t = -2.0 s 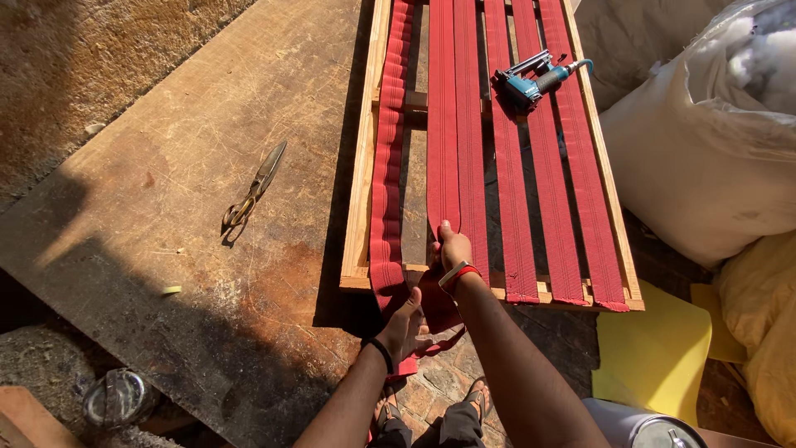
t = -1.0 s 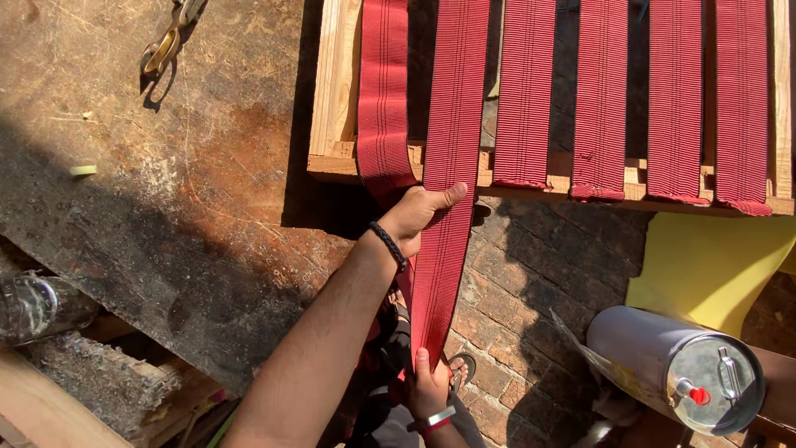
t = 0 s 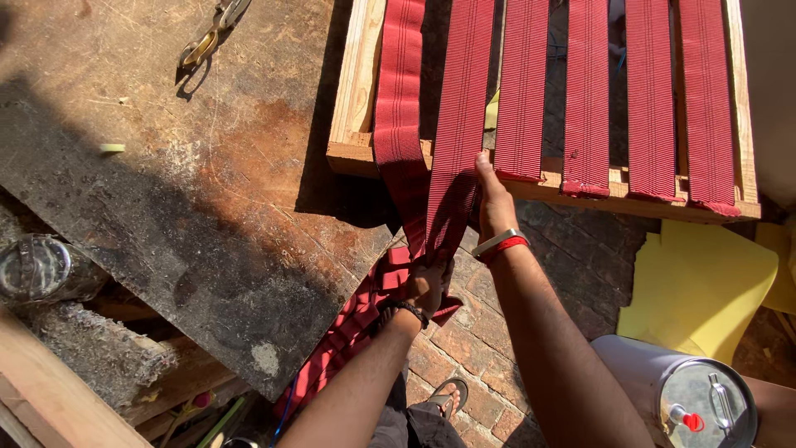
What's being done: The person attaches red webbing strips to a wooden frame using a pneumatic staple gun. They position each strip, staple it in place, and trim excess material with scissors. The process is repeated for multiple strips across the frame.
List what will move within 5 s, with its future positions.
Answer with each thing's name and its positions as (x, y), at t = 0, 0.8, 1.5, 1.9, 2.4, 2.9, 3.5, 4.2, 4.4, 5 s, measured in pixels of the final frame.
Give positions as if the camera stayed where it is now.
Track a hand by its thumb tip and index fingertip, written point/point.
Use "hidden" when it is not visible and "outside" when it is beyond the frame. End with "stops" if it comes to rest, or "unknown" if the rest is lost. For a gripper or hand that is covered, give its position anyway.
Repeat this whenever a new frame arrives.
red webbing strip: (460, 124) (465, 102) (461, 118) (462, 85) (465, 84) (461, 101) (453, 90) (460, 21) (452, 43) (453, 53)
left hand: (452, 263)/(449, 273) (451, 139)/(455, 153) (467, 168)/(468, 189) (466, 174)/(468, 201) (467, 176)/(457, 206) (452, 209)/(447, 245) (441, 195)/(439, 188) (439, 236)/(440, 238) (430, 249)/(433, 248) (432, 241)/(425, 238)
right hand: (475, 158)/(463, 174) (459, 195)/(441, 224) (432, 259)/(421, 279) (432, 253)/(435, 254) (483, 196)/(498, 105) (486, 194)/(498, 102) (481, 202)/(497, 109) (591, 86)/(599, 55) outside (615, 29)/outside

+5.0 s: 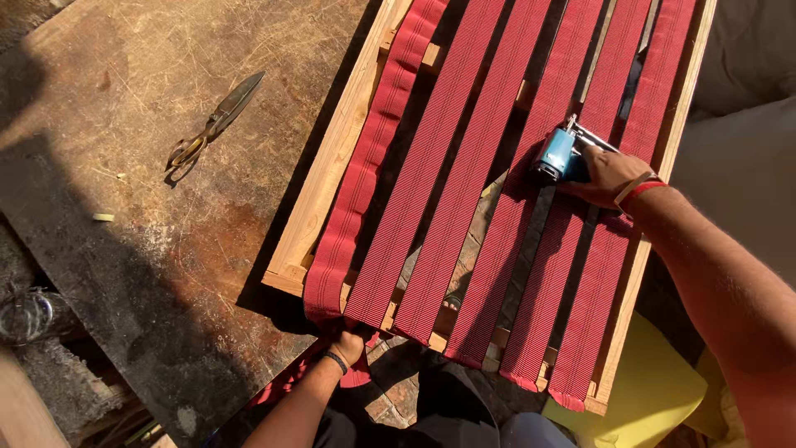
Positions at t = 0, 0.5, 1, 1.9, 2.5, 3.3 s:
blue pneumatic staple gun: (576, 154) (402, 384) (390, 392) (361, 368) (376, 381) (405, 368)
red webbing strip: (423, 168) (422, 227) (422, 241) (434, 234) (436, 231) (395, 206)
left hand: (374, 317)/(371, 309) (404, 322)/(405, 312) (410, 314)/(411, 326) (423, 326)/(428, 325) (414, 316)/(415, 321) (356, 340)/(355, 301)
right hand: (564, 190)/(597, 168) (399, 383)/(417, 375) (388, 383)/(389, 389) (360, 366)/(364, 378) (372, 383)/(380, 380) (417, 354)/(400, 334)

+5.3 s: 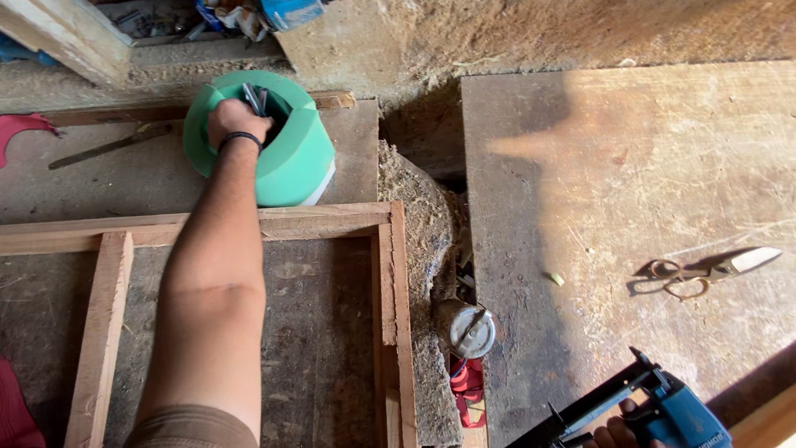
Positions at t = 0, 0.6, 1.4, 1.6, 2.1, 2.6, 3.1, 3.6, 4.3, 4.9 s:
blue pneumatic staple gun: (647, 411) outside outside outside outside outside outside outside outside outside
bunch of staple strips: (255, 100) (383, 130) (552, 356) (522, 358) (551, 403) stops
single long staple strip: hidden hidden hidden hidden (591, 339) outside hidden hidden hidden hidden
left hand: (268, 120)/(252, 113) (374, 120)/(367, 118) (537, 329)/(528, 322) (512, 328)/(503, 321) (574, 342)/(567, 337) outside outside outside outside outside
right hand: outside/(626, 409) outside outside outside outside outside outside outside outside outside

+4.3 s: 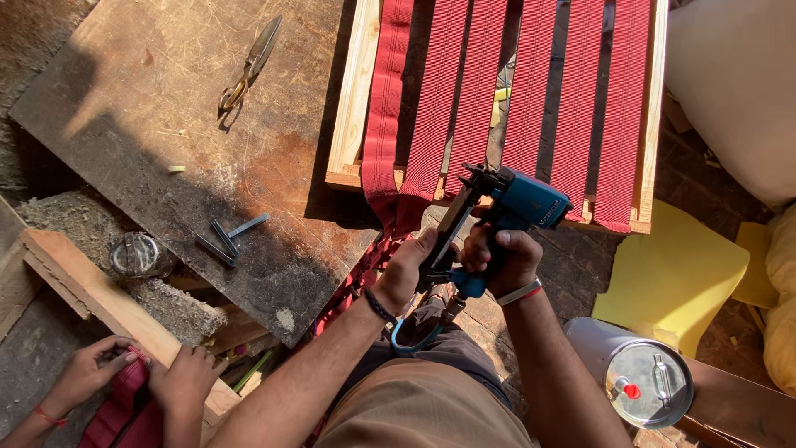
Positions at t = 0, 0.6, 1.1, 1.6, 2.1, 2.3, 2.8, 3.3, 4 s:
blue pneumatic staple gun: (498, 221) (506, 223) (503, 234) (536, 230) (517, 232) (518, 235) (514, 234) (511, 236) (492, 216)
small piece of staple strip: hidden hidden hidden hidden hidden hidden (526, 194) (487, 200) hidden
left hand: (430, 225)/(457, 255) (440, 226)/(469, 259) (462, 246)/(474, 279) (464, 311)/(455, 292) (499, 205)/(503, 188) (508, 197)/(505, 186) (501, 196)/(495, 191) (465, 187)/(460, 184) (440, 190)/(457, 200)
right hand: (503, 238)/(477, 214) (516, 245)/(490, 231) (519, 253)/(490, 227) (553, 239)/(533, 223) (532, 246)/(507, 218) (528, 249)/(503, 221) (525, 250)/(503, 216) (537, 246)/(513, 225) (496, 215)/(493, 215)

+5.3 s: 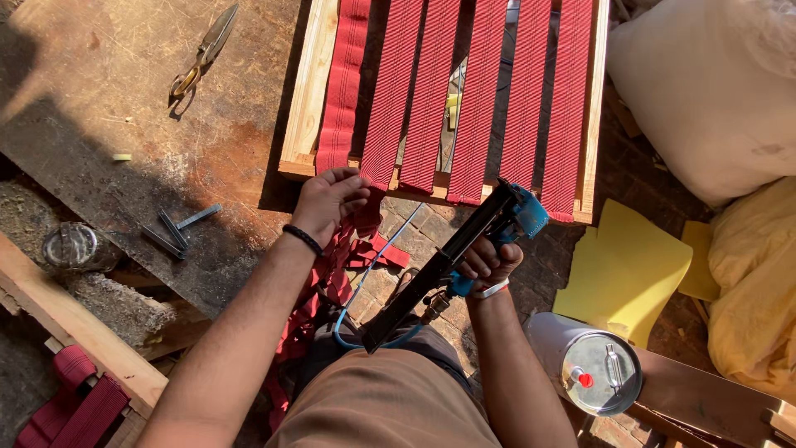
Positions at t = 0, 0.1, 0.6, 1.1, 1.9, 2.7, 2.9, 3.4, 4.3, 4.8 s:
blue pneumatic staple gun: (488, 236) (485, 235) (461, 208) (453, 197) (439, 204) (425, 216) (424, 219) (429, 216) (391, 210) (446, 217)
red webbing strip: (392, 93) (392, 93) (392, 93) (392, 93) (392, 93) (400, 108) (396, 114) (405, 117) (408, 114) (402, 118)
left hand: (350, 179)/(352, 174) (298, 172)/(302, 173) (326, 236)/(347, 232) (298, 224)/(326, 217) (389, 201)/(413, 244) (374, 179)/(373, 212) (373, 197)/(373, 226) (386, 205)/(383, 231) (396, 195)/(394, 226) (393, 199)/(389, 220)
right hand: (508, 248)/(488, 223) (506, 249)/(485, 224) (483, 223)/(467, 194) (479, 206)/(465, 174) (454, 220)/(428, 200) (413, 237)/(419, 237) (411, 239)/(417, 239) (418, 239)/(422, 243) (389, 229)/(395, 227) (432, 228)/(436, 222)

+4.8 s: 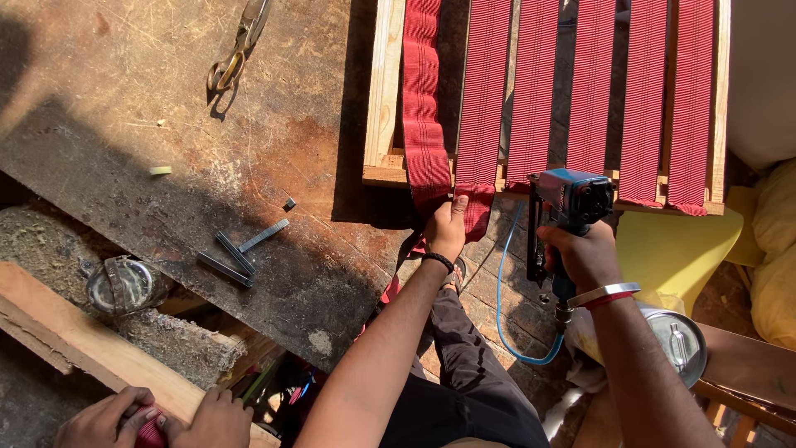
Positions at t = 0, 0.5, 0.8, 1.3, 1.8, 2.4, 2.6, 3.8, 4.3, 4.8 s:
blue pneumatic staple gun: (566, 221) (522, 220) (545, 211) (553, 159) (592, 149) (606, 136) (587, 133) (589, 115) stops
red webbing strip: (483, 100) (481, 95) (523, 52) stops
wavy red webbing strip: (420, 102) (420, 102) (420, 102) (421, 67) (455, 56) (496, 79) (484, 86) (493, 138) (490, 115) (482, 102)
left hand: (466, 194)/(457, 217) (462, 206)/(450, 220) (443, 209)/(434, 209) (408, 165)/(397, 181) (459, 167)/(446, 180) (460, 245)/(447, 254) (452, 250)/(439, 265) (487, 163)/(503, 180) (474, 179)/(479, 199) (461, 241)/(459, 246)
right hand: (538, 232)/(540, 224) (507, 236)/(511, 238) (528, 220)/(538, 214) (522, 201)/(534, 155) (587, 180)/(575, 146) (583, 173)/(587, 132) (560, 161)/(564, 128) (463, 268)/(458, 273) (483, 187)/(477, 202) (472, 164)/(457, 187)

